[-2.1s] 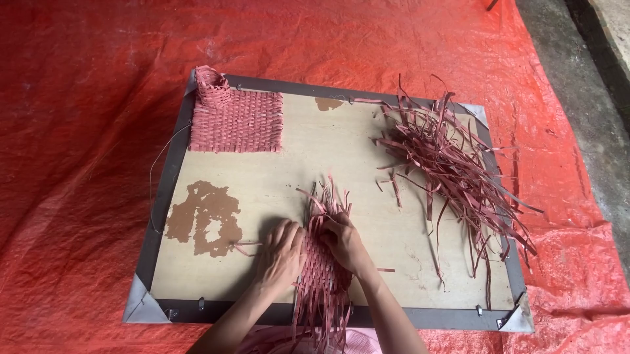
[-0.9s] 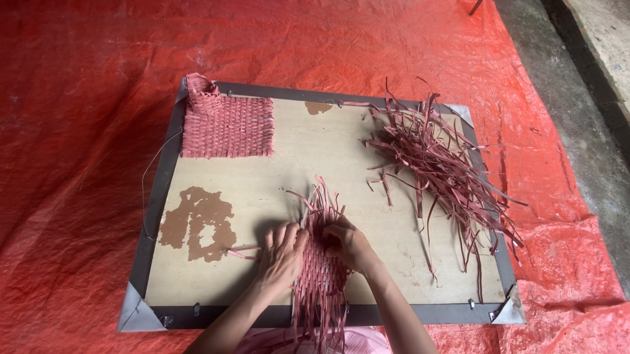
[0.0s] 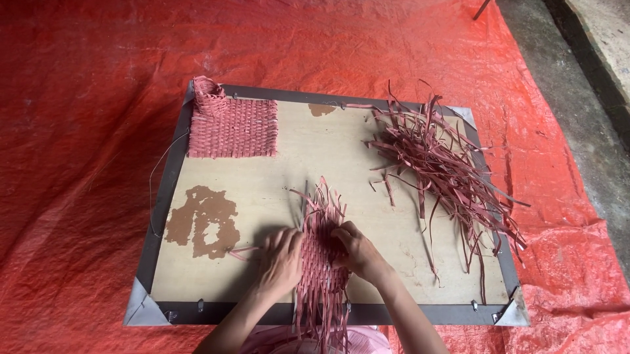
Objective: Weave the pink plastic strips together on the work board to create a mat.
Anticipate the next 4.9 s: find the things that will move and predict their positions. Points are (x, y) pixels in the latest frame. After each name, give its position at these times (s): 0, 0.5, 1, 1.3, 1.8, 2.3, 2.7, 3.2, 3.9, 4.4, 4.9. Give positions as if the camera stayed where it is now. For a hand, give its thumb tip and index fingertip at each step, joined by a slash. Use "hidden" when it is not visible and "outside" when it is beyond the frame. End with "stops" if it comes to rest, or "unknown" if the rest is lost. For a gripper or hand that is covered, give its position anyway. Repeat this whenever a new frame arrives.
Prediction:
left hand: (295, 252)/(301, 234) (301, 253)/(297, 232) (304, 252)/(301, 237) (304, 262)/(301, 237) (282, 242)/(284, 228) (318, 260)/(311, 234) (316, 262)/(311, 236) (309, 260)/(308, 237) (300, 295)/(295, 261) (298, 288)/(294, 265) (297, 286)/(297, 252)
right hand: (335, 267)/(332, 234) (334, 271)/(328, 236) (336, 270)/(326, 235) (336, 271)/(324, 236) (334, 267)/(326, 230) (344, 244)/(337, 231) (347, 245)/(335, 237) (344, 266)/(336, 239) (347, 282)/(343, 259) (346, 282)/(345, 274) (352, 254)/(351, 236)

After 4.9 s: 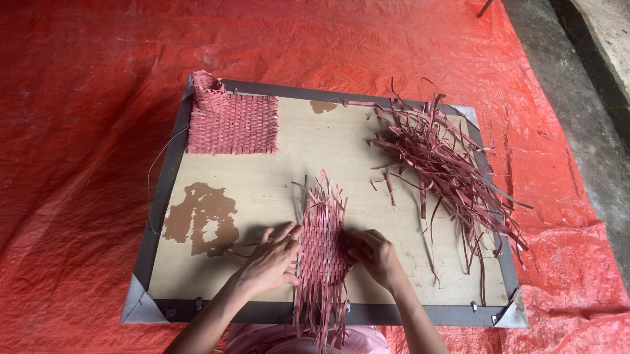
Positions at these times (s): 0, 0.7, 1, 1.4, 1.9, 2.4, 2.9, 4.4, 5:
left hand: (297, 283)/(297, 249) (331, 253)/(328, 219) (335, 251)/(324, 220) (337, 257)/(326, 226) (334, 254)/(309, 225) (324, 249)/(295, 221) (323, 252)/(293, 228) (324, 250)/(304, 228) (324, 254)/(307, 228)
right hand: (353, 252)/(351, 233) (344, 248)/(348, 234) (345, 245)/(346, 233) (346, 248)/(344, 238) (347, 246)/(348, 233) (342, 239)/(335, 223) (332, 254)/(328, 237) (344, 250)/(331, 227) (344, 243)/(345, 238)

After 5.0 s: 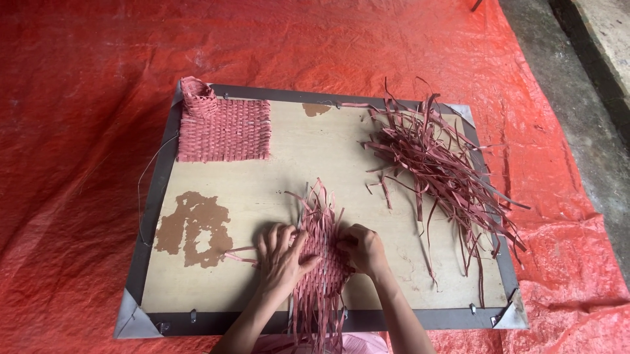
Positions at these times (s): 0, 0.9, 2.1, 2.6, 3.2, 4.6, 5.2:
left hand: (320, 258)/(303, 232) (317, 260)/(298, 230) (316, 252)/(301, 227) (318, 240)/(305, 220) (319, 242)/(304, 210) (308, 243)/(304, 220) (308, 246)/(305, 219)
right hand: (341, 246)/(342, 241) (344, 253)/(330, 231) (341, 221)/(323, 214) (330, 225)/(313, 210) (327, 228)/(317, 212) (329, 228)/(316, 208) (325, 223)/(316, 215)

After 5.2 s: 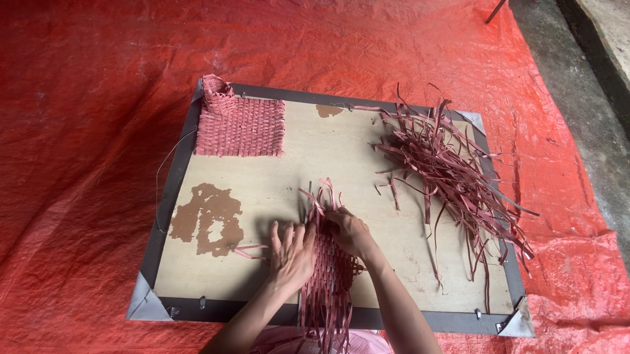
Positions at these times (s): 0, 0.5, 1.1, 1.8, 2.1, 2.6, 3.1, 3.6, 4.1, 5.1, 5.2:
left hand: (314, 250)/(312, 223) (313, 251)/(313, 223) (314, 251)/(313, 226) (314, 248)/(312, 228) (313, 246)/(313, 230) (315, 243)/(310, 227) (316, 234)/(309, 231) stops
right hand: (332, 228)/(323, 219) (353, 231)/(342, 223) (341, 229)/(335, 230) (344, 229)/(330, 223) (338, 227)/(326, 223) (344, 229)/(323, 218) (329, 224)/(318, 220) (323, 225)/(326, 222) (320, 227)/(320, 220) (318, 235)/(323, 227) (318, 234)/(321, 227)

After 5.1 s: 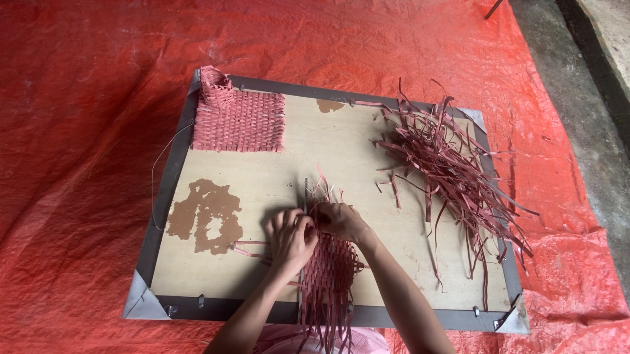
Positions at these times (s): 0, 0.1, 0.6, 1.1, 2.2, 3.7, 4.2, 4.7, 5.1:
right hand: (316, 230)/(320, 222) (316, 230)/(319, 223) (317, 235)/(319, 226) (321, 230)/(322, 230) (320, 228)/(316, 225) (331, 226)/(324, 222) (321, 227)/(315, 222) (329, 231)/(319, 225) (341, 230)/(333, 224)

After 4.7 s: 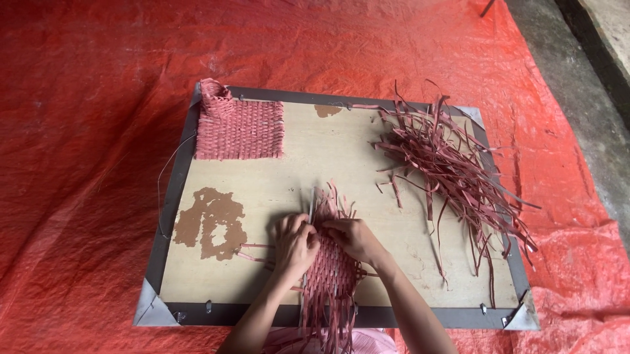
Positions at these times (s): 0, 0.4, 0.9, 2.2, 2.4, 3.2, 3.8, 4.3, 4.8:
right hand: (331, 232)/(320, 226) (343, 231)/(335, 225) (342, 234)/(338, 231) (343, 239)/(325, 233) (343, 238)/(320, 230) (344, 241)/(319, 235) (344, 237)/(329, 232) (346, 229)/(333, 227) (342, 224)/(328, 225)

